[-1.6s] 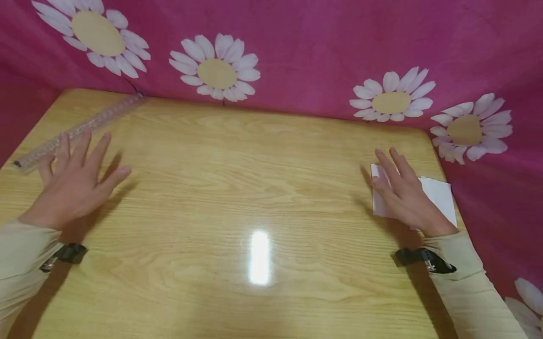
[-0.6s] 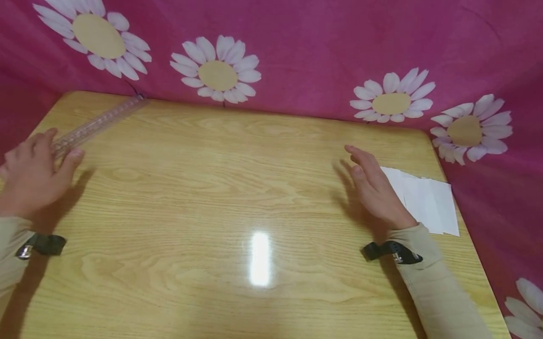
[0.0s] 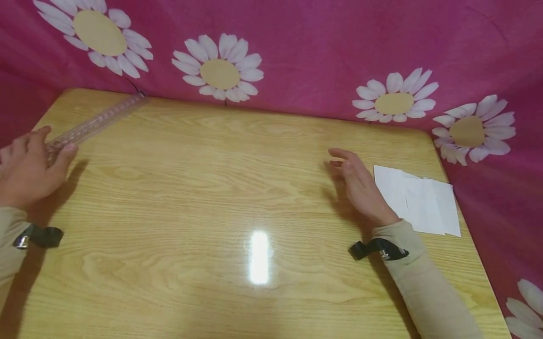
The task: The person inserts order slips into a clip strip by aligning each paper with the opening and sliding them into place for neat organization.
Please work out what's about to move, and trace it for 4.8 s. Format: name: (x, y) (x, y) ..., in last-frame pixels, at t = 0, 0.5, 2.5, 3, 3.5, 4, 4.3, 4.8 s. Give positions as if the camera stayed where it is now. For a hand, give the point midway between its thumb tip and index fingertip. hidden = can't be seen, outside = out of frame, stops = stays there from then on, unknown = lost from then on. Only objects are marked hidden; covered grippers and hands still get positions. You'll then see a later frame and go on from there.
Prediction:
clear plastic clip strip: (83, 132) (85, 131) hidden (104, 146) (113, 148) (122, 150) (128, 151) (140, 155)
right hand: (336, 156) (330, 156) (270, 146) (252, 149) (241, 148) (229, 148) (218, 149) (213, 151)

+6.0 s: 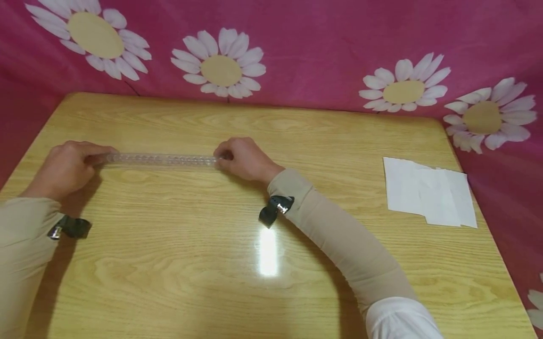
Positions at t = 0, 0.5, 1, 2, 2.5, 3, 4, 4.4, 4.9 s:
clear plastic clip strip: (159, 160) (172, 160) (187, 159) (225, 157) (243, 159) (255, 159) (285, 161) (291, 162) (298, 160)
left hand: (114, 156) (126, 155) (141, 154) (178, 154) (196, 152) (210, 151) (241, 159) (249, 159) (256, 156)
right hand: (221, 161) (231, 161) (246, 160) (281, 160) (297, 160) (309, 161) (338, 159) (346, 161) (351, 159)

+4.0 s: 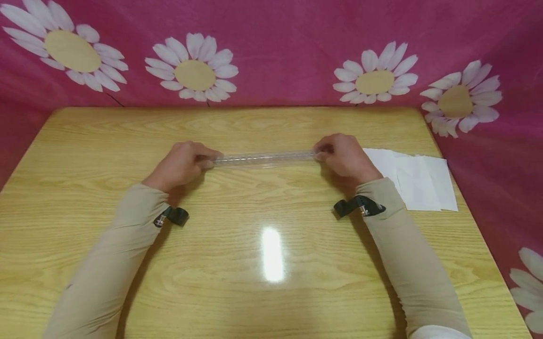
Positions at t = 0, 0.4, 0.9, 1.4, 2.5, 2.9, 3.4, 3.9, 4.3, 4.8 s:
clear plastic clip strip: (265, 159) (271, 159) (277, 157) stops
left hand: (221, 160) (229, 159) (236, 156) (235, 156) (234, 155) stops
right hand: (317, 154) (325, 155) (329, 153) (329, 153) (380, 156) (384, 171) (382, 177) stops

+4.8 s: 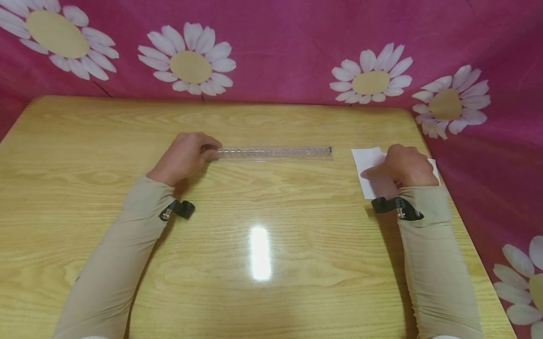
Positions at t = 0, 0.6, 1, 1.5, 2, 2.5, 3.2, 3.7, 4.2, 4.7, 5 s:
white paper order slip: (372, 173) (372, 171) (369, 163) (369, 156) (365, 152) (366, 153) (364, 157) (361, 164) (359, 166) (354, 169) (354, 170)
right hand: (372, 175) (370, 166) (367, 156) (369, 145) (367, 142) (367, 142) (362, 143) (356, 149) (354, 152) (351, 157) (353, 161)

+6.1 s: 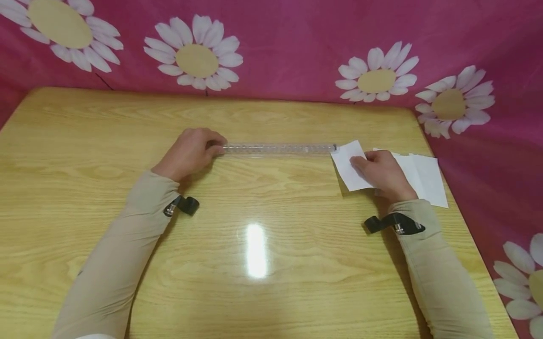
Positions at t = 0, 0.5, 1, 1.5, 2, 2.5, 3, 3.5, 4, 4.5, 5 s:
white paper order slip: (353, 166) (351, 166) (348, 168) (346, 167) (343, 170) (342, 170) (339, 171) (336, 170) (333, 170) (329, 169) (327, 169)
right hand: (353, 163) (352, 163) (350, 164) (347, 164) (347, 166) (345, 166) (343, 169) (340, 169) (337, 169) (334, 169) (332, 171)

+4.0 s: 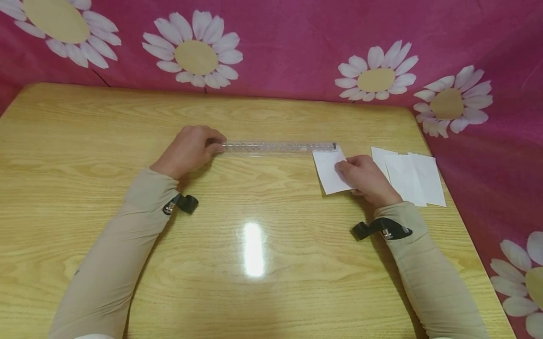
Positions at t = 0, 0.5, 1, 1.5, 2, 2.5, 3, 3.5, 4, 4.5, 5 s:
white paper order slip: (333, 169) (329, 168) (326, 168) (324, 168) (321, 169) (320, 168) (319, 167) stops
right hand: (337, 168) (334, 168) (331, 170) (330, 169) (326, 167) (325, 167) (323, 168) stops

